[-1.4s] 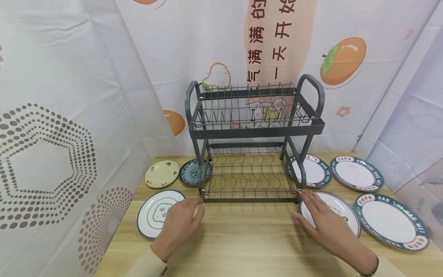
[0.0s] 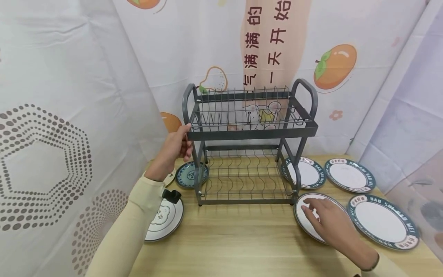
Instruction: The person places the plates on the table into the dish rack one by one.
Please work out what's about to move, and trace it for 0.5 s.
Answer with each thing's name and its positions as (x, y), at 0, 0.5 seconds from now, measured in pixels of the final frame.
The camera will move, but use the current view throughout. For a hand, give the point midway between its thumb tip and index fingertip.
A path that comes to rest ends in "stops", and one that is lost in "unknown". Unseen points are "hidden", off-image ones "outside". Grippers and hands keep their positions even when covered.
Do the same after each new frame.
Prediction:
right hand: (304, 207) (325, 206)

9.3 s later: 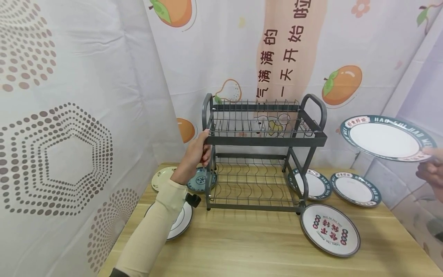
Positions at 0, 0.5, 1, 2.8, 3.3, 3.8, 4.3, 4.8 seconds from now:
large white plate with teal lettered rim: (387, 138) (377, 129) (373, 122) (337, 96) (327, 95) (320, 94) (307, 100) (310, 101)
right hand: (430, 152) (415, 141) (406, 135) (372, 105) (358, 101) (351, 97) (330, 102) (331, 104)

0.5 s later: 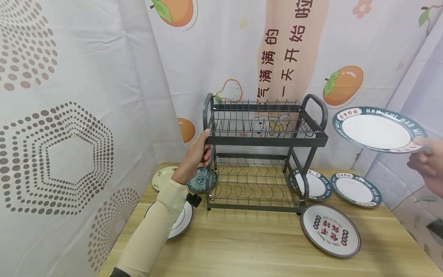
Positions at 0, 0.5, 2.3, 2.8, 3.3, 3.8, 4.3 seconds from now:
large white plate with teal lettered rim: (379, 129) (374, 123) (338, 97) (328, 95) (322, 94) (309, 100) (311, 101)
right hand: (417, 142) (408, 136) (373, 106) (360, 101) (352, 98) (332, 102) (333, 105)

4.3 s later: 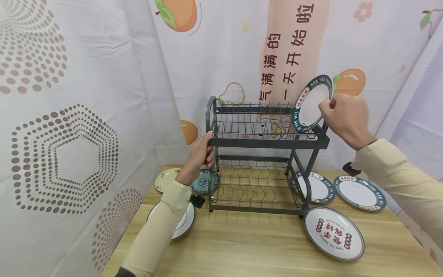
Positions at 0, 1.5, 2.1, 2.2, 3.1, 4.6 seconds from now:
right hand: (333, 107) (352, 134) (358, 151) (360, 152) (375, 171) (362, 216)

